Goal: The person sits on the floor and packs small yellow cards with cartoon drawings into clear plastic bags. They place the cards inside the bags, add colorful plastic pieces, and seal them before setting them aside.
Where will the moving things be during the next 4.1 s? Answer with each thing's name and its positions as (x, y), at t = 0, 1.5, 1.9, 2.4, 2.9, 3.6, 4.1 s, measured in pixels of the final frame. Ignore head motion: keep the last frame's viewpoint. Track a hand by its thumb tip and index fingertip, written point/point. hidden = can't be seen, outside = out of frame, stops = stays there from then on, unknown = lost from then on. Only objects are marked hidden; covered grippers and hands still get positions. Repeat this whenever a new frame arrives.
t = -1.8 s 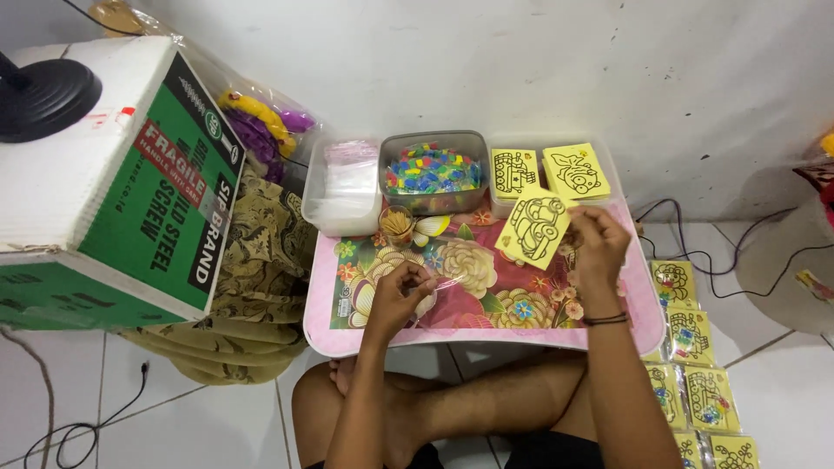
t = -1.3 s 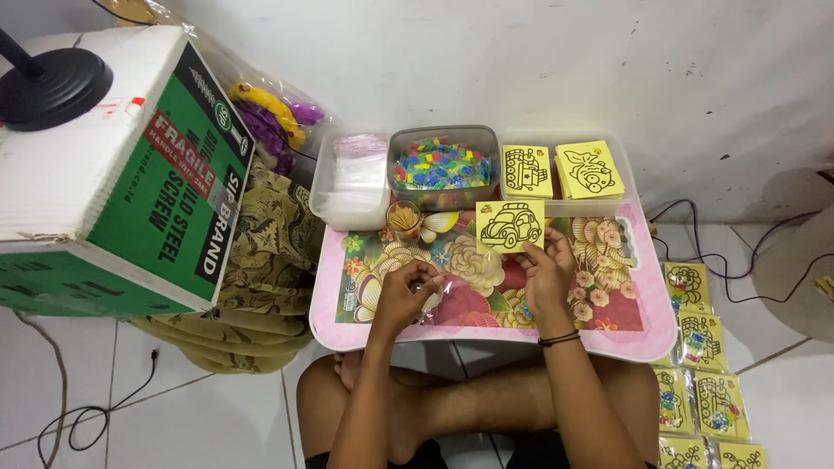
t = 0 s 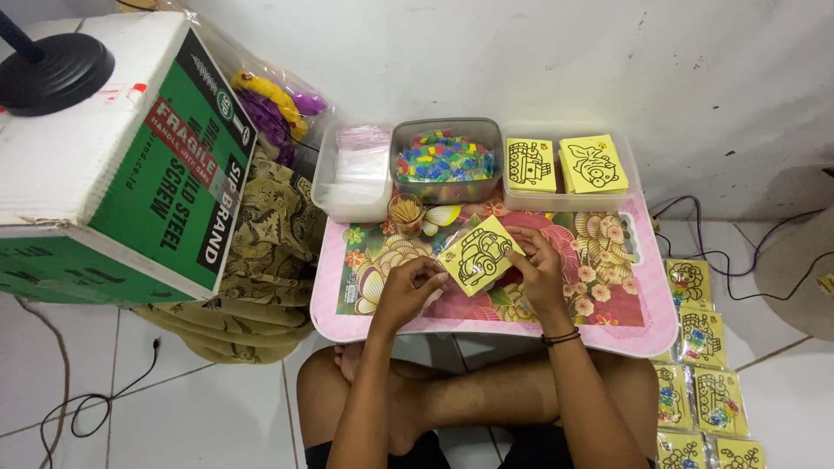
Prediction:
yellow card with car drawing: (481, 255) (488, 242) (483, 245) (477, 245) (467, 244) (447, 255) (445, 258)
left hand: (447, 279)/(445, 275) (432, 262)/(433, 243) (434, 266)/(437, 253) (430, 261)/(433, 248) (439, 270)/(434, 267) (430, 264)/(431, 252) (429, 264)/(430, 250)
right hand: (509, 250)/(509, 225) (519, 240)/(524, 221) (516, 241)/(522, 229) (509, 243)/(516, 233) (507, 241)/(507, 232) (489, 256)/(481, 250) (477, 260)/(482, 244)

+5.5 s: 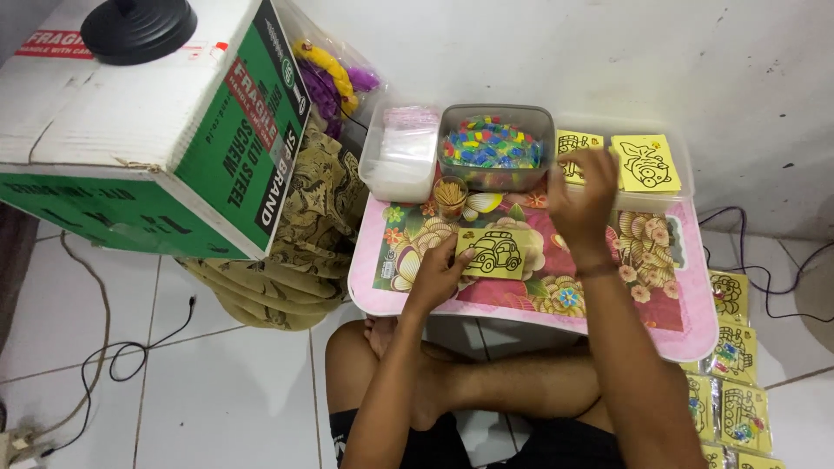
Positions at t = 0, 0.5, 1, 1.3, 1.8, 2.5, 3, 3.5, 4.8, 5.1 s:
small packet of colorful pieces: hidden hidden hidden hidden (473, 145) (484, 139) (550, 151) (573, 250) (524, 247) (507, 236)
right hand: (555, 165)/(554, 162) (495, 155)/(493, 146) (501, 152)/(501, 151) (491, 157)/(480, 149) (484, 156)/(471, 156) (485, 139)/(491, 135) (561, 164)/(559, 136) (581, 261)/(580, 247) (547, 247)/(544, 234) (525, 240)/(534, 229)

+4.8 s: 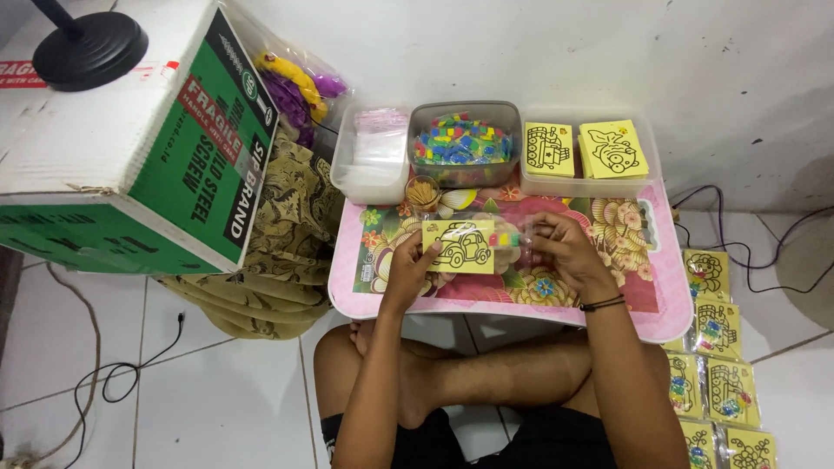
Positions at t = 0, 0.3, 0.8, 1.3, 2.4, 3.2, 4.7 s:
yellow card with car drawing: (459, 246) (464, 245) (464, 245) (466, 247) (468, 261) (467, 261) (477, 260)
clear plastic bag: (472, 246) (475, 243) (476, 244) (478, 246) (477, 262) (476, 263) (486, 261)
small packet of colorful pieces: (504, 240) (487, 230) (487, 226) (485, 229) (472, 245) stops
left hand: (437, 245)/(442, 237) (442, 246)/(446, 239) (443, 245)/(446, 239) (444, 247)/(448, 241) (451, 255)/(454, 246) (453, 251)/(451, 259) (459, 261)/(447, 277)
right hand: (526, 239)/(523, 226) (505, 233)/(514, 221) (503, 229)/(513, 223) (501, 231)/(518, 212) (484, 259)/(486, 244) (482, 252)/(488, 247) (491, 248)/(492, 241)

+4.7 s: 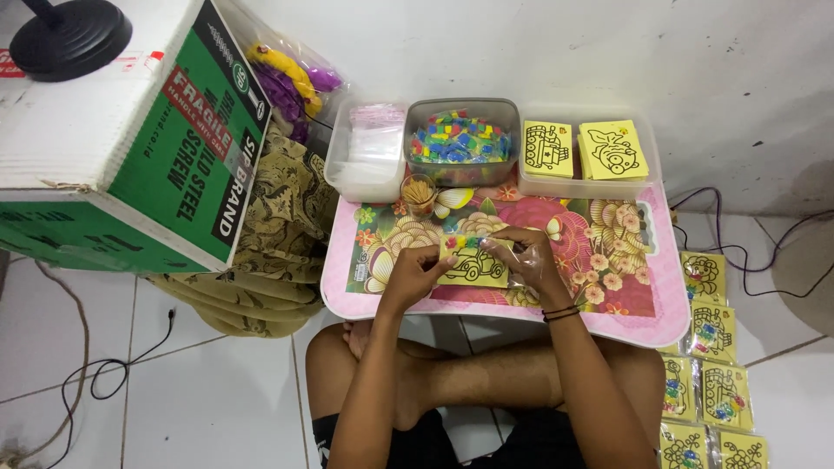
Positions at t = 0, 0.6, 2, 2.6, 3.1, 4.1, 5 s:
yellow card with car drawing: (473, 261) (466, 256) (459, 252) (455, 251) stops
clear plastic bag: (482, 262) (475, 256) (468, 251) (463, 250) stops
small packet of colorful pieces: (464, 242) (456, 239) (446, 235) stops
thin wooden stick: hidden hidden hidden hidden (430, 190) (502, 235) (479, 233)
left hand: (454, 262)/(442, 278) (445, 244)/(436, 269) (437, 243)/(439, 258) (437, 241)/(437, 259) (439, 242)/(435, 263) (431, 239)/(433, 257) (430, 236)/(433, 252)
right hand: (487, 249)/(488, 241) (484, 254)/(505, 267) (447, 197)/(440, 193) (424, 204)/(426, 203) (434, 191)/(435, 189) (500, 250)/(500, 239) (492, 239)/(488, 237)

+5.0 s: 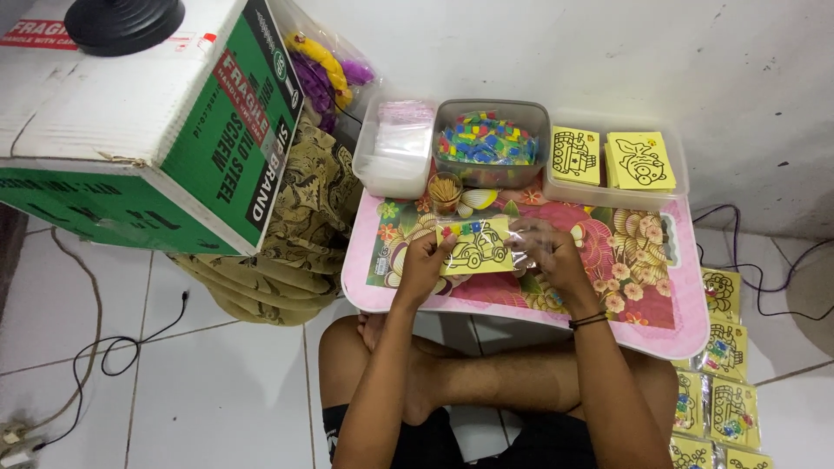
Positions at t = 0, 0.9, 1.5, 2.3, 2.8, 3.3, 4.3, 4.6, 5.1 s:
yellow card with car drawing: (476, 245) (469, 234) (495, 275) (493, 275) (502, 271) (497, 271) (495, 255) (515, 233) (540, 222)
clear plastic bag: (487, 244) (479, 231) (496, 263) (494, 266) (502, 267) (497, 268) (495, 253) (513, 231) (539, 220)
small packet of colorful pieces: (464, 231) (457, 220) (475, 278) (472, 279) (481, 277) (476, 280) (474, 265) (493, 237) (527, 217)
left hand: (454, 235)/(454, 251) (450, 230)/(453, 248) (468, 255)/(459, 215) (467, 254)/(467, 221) (471, 246)/(471, 238) (464, 246)/(457, 223) (463, 248)/(460, 225) (465, 242)/(459, 212) (466, 241)/(471, 225)
right hand: (515, 241)/(510, 239) (508, 242)/(542, 200) (518, 243)/(549, 201) (510, 249)/(511, 236) (519, 241)/(521, 242) (515, 242)/(517, 240) (515, 248)/(515, 226) (533, 230)/(539, 213) (554, 227)/(576, 208)

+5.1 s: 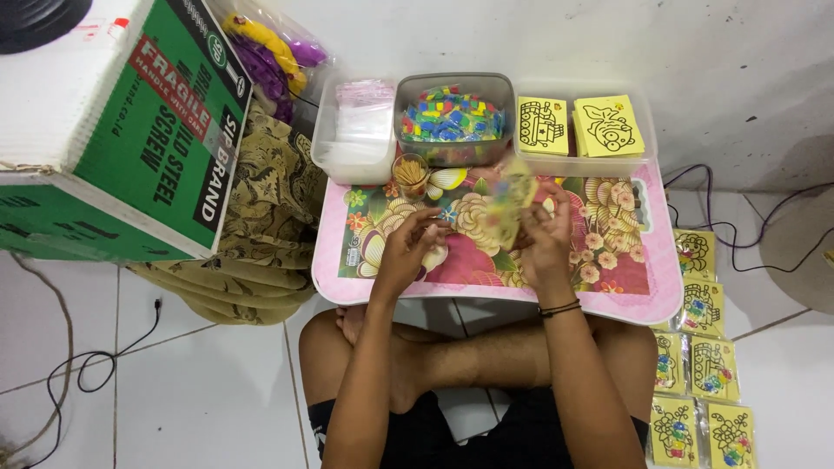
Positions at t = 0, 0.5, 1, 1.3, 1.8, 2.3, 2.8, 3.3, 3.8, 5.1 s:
yellow card with car drawing: (512, 202) (463, 226) (455, 235) (459, 227) (463, 223) (461, 231) (461, 240) (525, 224) (746, 276) (663, 289)
clear plastic bag: (511, 201) (463, 226) (455, 234) (459, 226) (463, 223) (461, 229) (461, 240) (524, 224) (743, 275) (661, 288)
small packet of colorful pieces: (499, 198) (440, 217) (443, 223) (445, 220) (449, 217) (448, 216) (439, 231) (503, 227) (713, 275) hidden
left hand: (436, 228)/(441, 211) (437, 235)/(436, 208) (434, 231)/(424, 204) (430, 225)/(435, 217) (433, 225)/(432, 206) (411, 222)/(420, 204) (435, 233)/(433, 220) (434, 231)/(438, 229) stops
right hand: (526, 207)/(548, 185) (478, 243)/(488, 201) (474, 237)/(481, 239) (473, 238)/(477, 218) (482, 230)/(479, 230) (485, 228)/(492, 202) (474, 243)/(486, 199) (553, 209)/(575, 188) (785, 270)/(796, 271) (655, 299)/(652, 284)

